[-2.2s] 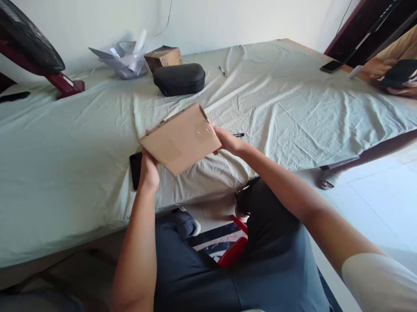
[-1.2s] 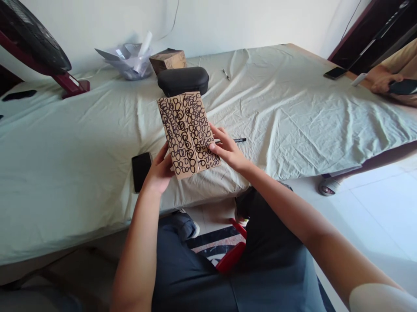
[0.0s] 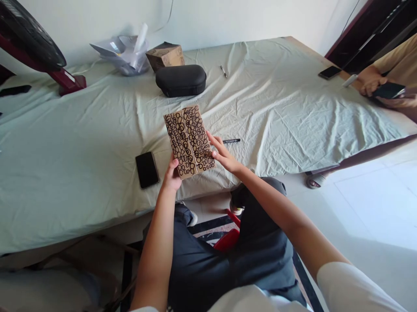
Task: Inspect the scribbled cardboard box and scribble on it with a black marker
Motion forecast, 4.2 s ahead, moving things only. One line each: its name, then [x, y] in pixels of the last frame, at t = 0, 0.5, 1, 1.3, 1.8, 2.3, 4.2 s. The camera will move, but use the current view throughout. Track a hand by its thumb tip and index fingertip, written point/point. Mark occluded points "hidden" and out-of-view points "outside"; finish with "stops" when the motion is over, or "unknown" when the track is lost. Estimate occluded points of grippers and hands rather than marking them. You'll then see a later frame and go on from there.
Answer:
scribbled cardboard box: [190, 142] [185, 138] [189, 138] [187, 136] [189, 125] [174, 131] [181, 141]
left hand: [176, 158]/[181, 150] [157, 160]/[175, 154] [167, 168]/[172, 152] [169, 171]/[170, 153] [166, 156]/[172, 149] [168, 154]/[172, 146] [178, 169]/[174, 148]
right hand: [212, 153]/[202, 133] [206, 141]/[196, 147] [217, 137]/[199, 134] [216, 137]/[202, 128] [215, 136]/[204, 125] [207, 148]/[199, 131] [198, 156]/[199, 127]

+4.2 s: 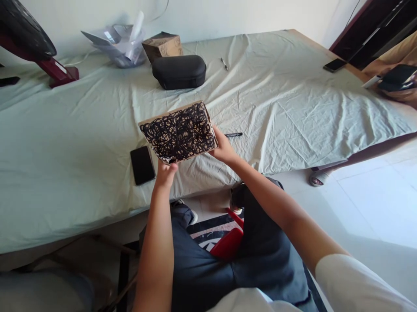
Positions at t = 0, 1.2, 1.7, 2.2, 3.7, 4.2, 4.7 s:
scribbled cardboard box: [179, 133] [174, 133] [177, 141] [171, 139] [185, 142] stops
black marker: [231, 134] [231, 134] [231, 134] [231, 134] [225, 140] [234, 136] [244, 126]
right hand: [197, 149]/[198, 119] [196, 142]/[191, 129] [202, 131]/[200, 141] [201, 137]/[194, 129] [210, 139]/[214, 128] [230, 133]/[221, 127] [237, 108]/[225, 114]

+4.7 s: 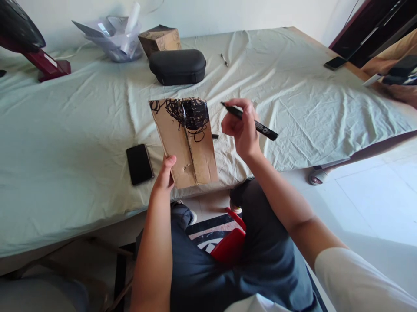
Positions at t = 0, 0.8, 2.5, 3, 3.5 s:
scribbled cardboard box: [186, 141] [183, 144] [183, 143] [175, 140] [181, 141]
black marker: [250, 121] [218, 150] [227, 139] [222, 136] [222, 126]
left hand: [172, 155]/[178, 145] [180, 159]/[179, 149] [173, 158]/[175, 147] [162, 154]/[169, 150] [164, 155]/[174, 152]
right hand: [243, 101]/[229, 109] [198, 144]/[200, 143] [228, 140]/[223, 138] [216, 139]/[213, 132] [218, 112]/[216, 118]

